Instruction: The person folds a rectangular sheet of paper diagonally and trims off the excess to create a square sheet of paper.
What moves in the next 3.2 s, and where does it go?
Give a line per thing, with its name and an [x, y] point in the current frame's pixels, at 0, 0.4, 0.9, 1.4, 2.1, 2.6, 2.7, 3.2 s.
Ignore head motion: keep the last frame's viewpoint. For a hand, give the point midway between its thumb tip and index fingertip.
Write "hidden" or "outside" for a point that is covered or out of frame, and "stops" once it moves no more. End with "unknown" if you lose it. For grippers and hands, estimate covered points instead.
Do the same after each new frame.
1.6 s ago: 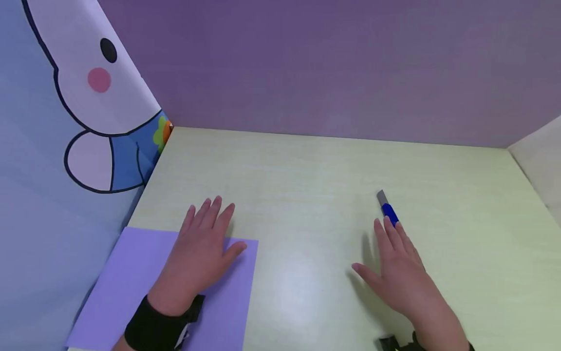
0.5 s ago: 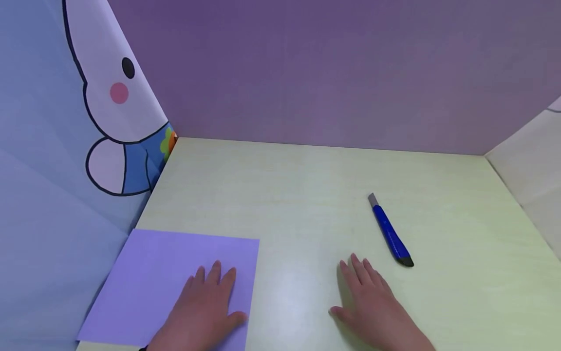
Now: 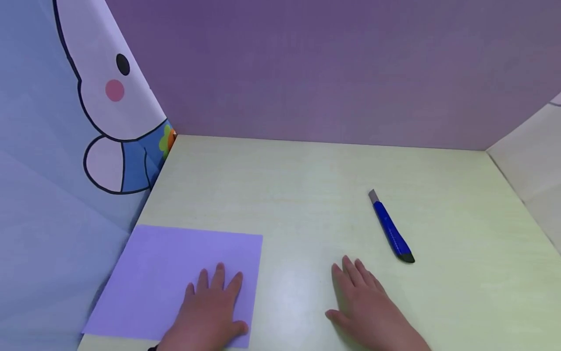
purple sheet of paper: [182, 281] [211, 266] [244, 248] [273, 251] [289, 251] [290, 246] [290, 243] [288, 230]
left hand: [244, 296] [255, 294] [268, 289] [292, 295] [296, 302] [283, 280] [280, 270] [268, 260]
right hand: [324, 283] [323, 282] [313, 287] [303, 288] [300, 289] [305, 279] [307, 278] [319, 273]

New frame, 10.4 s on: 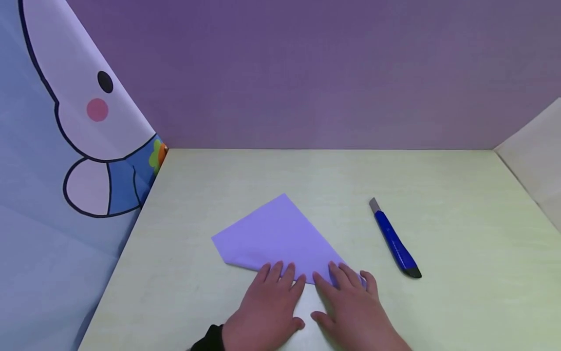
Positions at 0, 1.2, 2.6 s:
left hand: [300, 294] [299, 287] [276, 289]

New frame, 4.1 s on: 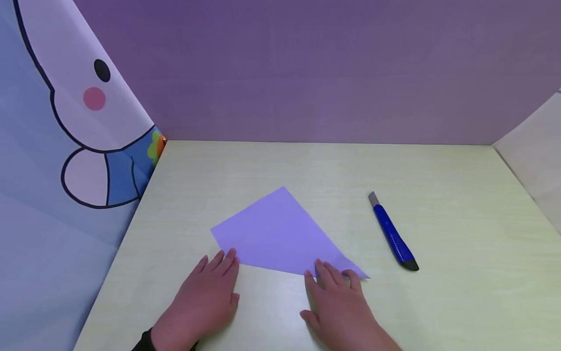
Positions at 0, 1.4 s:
left hand: [239, 271] [290, 283]

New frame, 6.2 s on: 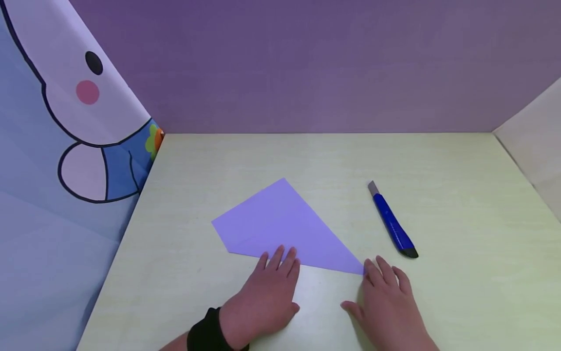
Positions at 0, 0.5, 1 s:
right hand: [348, 282] [345, 265] [309, 257]

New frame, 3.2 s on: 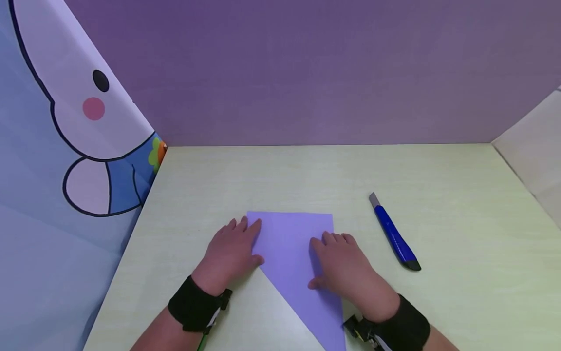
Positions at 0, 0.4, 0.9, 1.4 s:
purple sheet of paper: [296, 260] [294, 262] [295, 260] [305, 241]
left hand: [259, 237] [258, 233] [241, 211] [248, 209]
right hand: [308, 259] [303, 256] [304, 238] [328, 215]

